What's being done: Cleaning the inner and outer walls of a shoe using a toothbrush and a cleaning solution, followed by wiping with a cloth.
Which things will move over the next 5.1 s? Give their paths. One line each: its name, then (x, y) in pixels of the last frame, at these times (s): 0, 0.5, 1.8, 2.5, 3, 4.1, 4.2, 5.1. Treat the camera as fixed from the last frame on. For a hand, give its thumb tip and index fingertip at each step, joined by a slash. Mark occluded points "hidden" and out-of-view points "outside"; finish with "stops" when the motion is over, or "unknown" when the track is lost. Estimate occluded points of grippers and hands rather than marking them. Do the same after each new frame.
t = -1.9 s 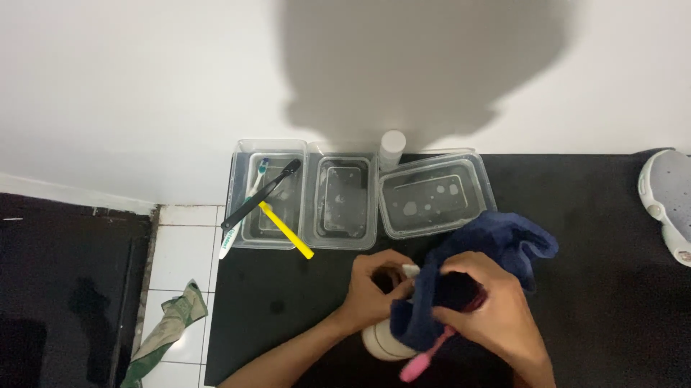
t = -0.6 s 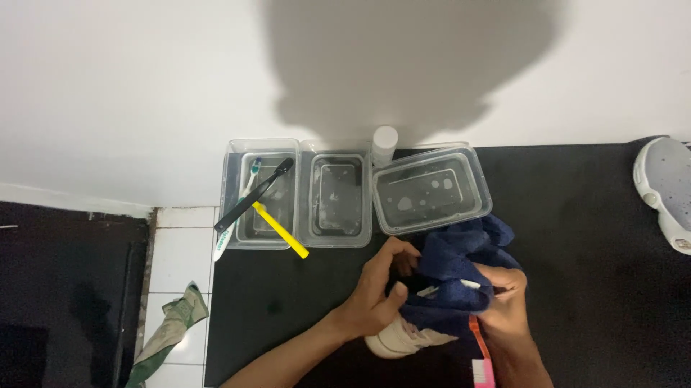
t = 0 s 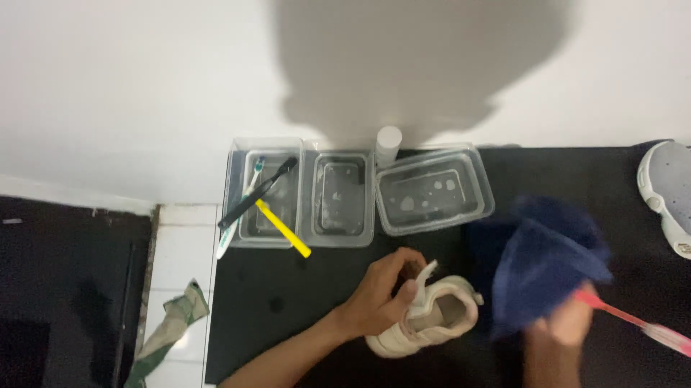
small cream sneaker: (426, 318) (403, 336) (428, 315) (438, 296) hidden (412, 307) (409, 304) (392, 310)
pink toothbrush: (626, 317) (451, 342) hidden (328, 201) (298, 205) (470, 218) (470, 219) (481, 217)
dark blue cloth: (540, 264) (463, 256) (607, 257) stops
left hand: (415, 280)/(427, 274) (424, 291)/(426, 290) (408, 266)/(431, 259) (433, 270)/(440, 274) unknown
right hand: (552, 293)/(544, 294) (453, 292)/(452, 281) unknown

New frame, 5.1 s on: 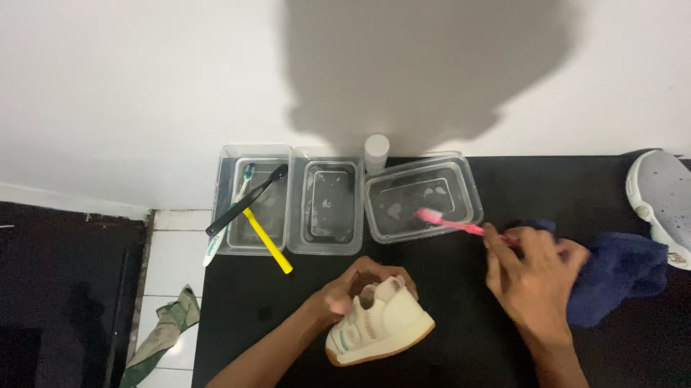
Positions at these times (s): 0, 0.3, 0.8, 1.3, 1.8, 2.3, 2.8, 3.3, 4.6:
small cream sneaker: (380, 324) (384, 326) (380, 328) (411, 320) (418, 321) (424, 332) (423, 314) (425, 312) (421, 315)
pink toothbrush: (473, 230) (467, 233) (467, 239) (478, 235) (504, 253) (467, 300) (483, 303) (484, 313) (473, 317)
left hand: (344, 307)/(396, 303) (367, 327)/(391, 310) (371, 322)/(399, 317) (423, 340)/(430, 287) (432, 311)/(432, 296) (426, 311)/(429, 305) (422, 311)/(407, 296) (424, 306)/(407, 300) (428, 315)/(406, 306)
right hand: (495, 242)/(484, 229) (485, 242)/(484, 229) (482, 244)/(483, 238) (488, 241)/(489, 234) (516, 249)/(511, 262) (465, 285)/(479, 289) (495, 274)/(504, 296) (498, 282)/(505, 306) (489, 280)/(502, 310)

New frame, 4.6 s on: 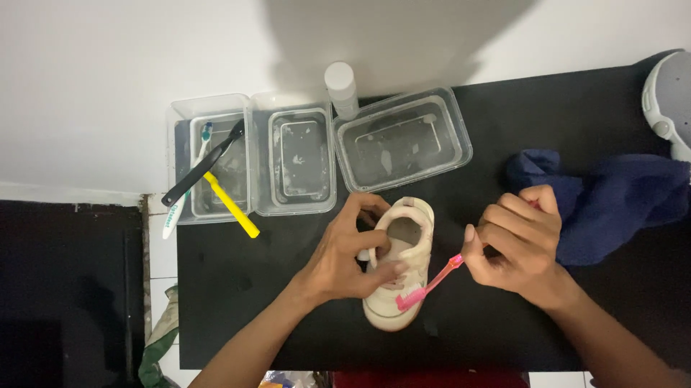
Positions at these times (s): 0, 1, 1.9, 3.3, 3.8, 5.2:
small cream sneaker: (399, 265) (404, 261) (416, 281) (411, 273) (409, 284) (416, 277)
pink toothbrush: (457, 261) (460, 256) (460, 260) (476, 266) (470, 268) (471, 258)
left hand: (407, 264)/(384, 257) (416, 310)/(395, 285) (411, 337)/(419, 294) (428, 328)/(415, 287) (425, 331)/(417, 289) (433, 322)/(420, 284)
right hand: (473, 217)/(490, 250) (476, 212)/(495, 245) (444, 262)/(465, 248) (486, 239)/(487, 246) (468, 263)/(475, 249) (467, 249)/(472, 243)

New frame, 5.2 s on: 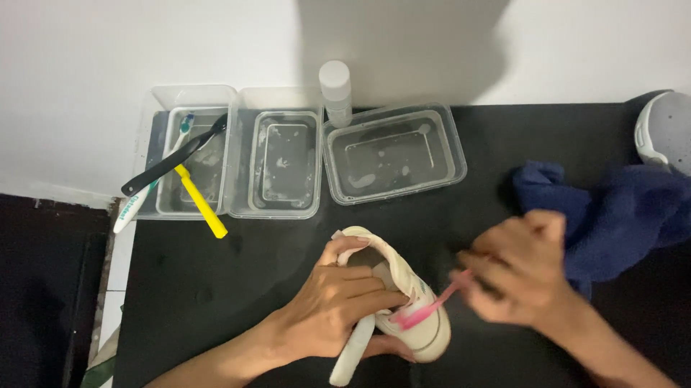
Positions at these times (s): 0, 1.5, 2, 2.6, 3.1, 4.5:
pink toothbrush: (459, 281) (485, 254) (451, 295) (474, 269) (469, 276) (452, 291)
right hand: (455, 271)/(461, 264) (487, 230)/(491, 243) (453, 282)/(462, 273) (475, 248)/(475, 253) (462, 263)/(469, 257) (454, 276)/(459, 265)

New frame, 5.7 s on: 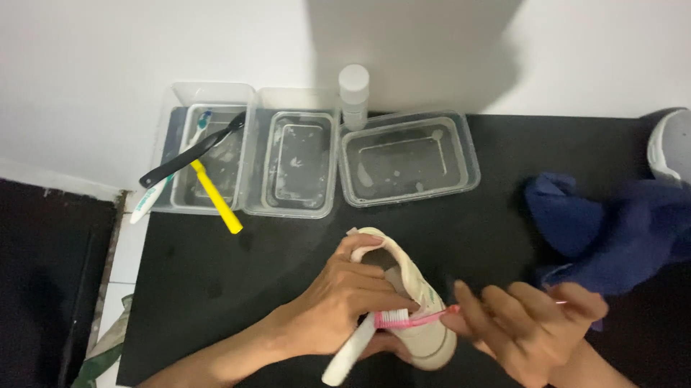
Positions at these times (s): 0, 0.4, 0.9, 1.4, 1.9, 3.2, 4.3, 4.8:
small cream sneaker: (406, 299) (401, 301) (397, 305) (388, 306) (411, 300) (410, 257) (408, 283) (391, 315)
pink toothbrush: (450, 310) (454, 315) (467, 314) (457, 313) (487, 282) (468, 283) (482, 288) (478, 302)
left hand: (414, 347)/(413, 313) (405, 350)/(414, 312) (350, 335)/(409, 316) (358, 324)/(394, 317) (392, 292)/(375, 296) (390, 274)/(382, 280) (390, 334)/(392, 291) (396, 344)/(363, 317)
right hand: (443, 313)/(460, 290) (436, 320)/(459, 291) (504, 331)/(508, 301) (432, 310)/(459, 294) (488, 286)/(490, 263) (470, 288)/(478, 275) (467, 293)/(472, 289) (469, 303)/(465, 298)

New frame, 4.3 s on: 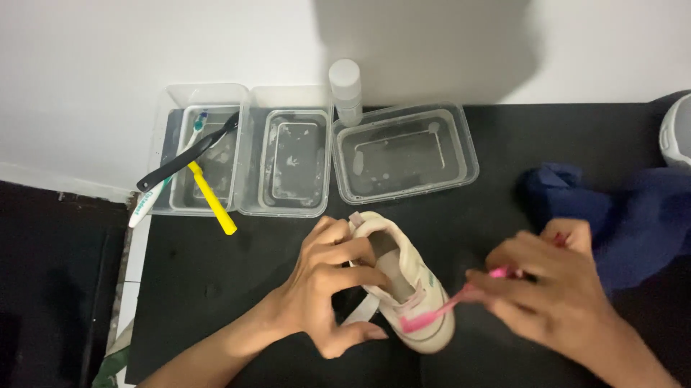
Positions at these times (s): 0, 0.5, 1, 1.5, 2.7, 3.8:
small cream sneaker: (402, 282) (386, 314) (386, 312) (388, 312) stops
pink toothbrush: (480, 286) (476, 300) (469, 283) (478, 275) (471, 284) (486, 258)
left hand: (382, 334)/(387, 290) (391, 343)/(359, 316) (377, 322)/(365, 311) (395, 313)/(388, 314) (393, 313)/(388, 311) (386, 312)/(385, 310)
right hand: (466, 291)/(471, 287) (467, 301)/(463, 296) (461, 296)/(454, 281) (467, 277)/(467, 275) (469, 286)/(464, 281) (479, 266)/(473, 254)

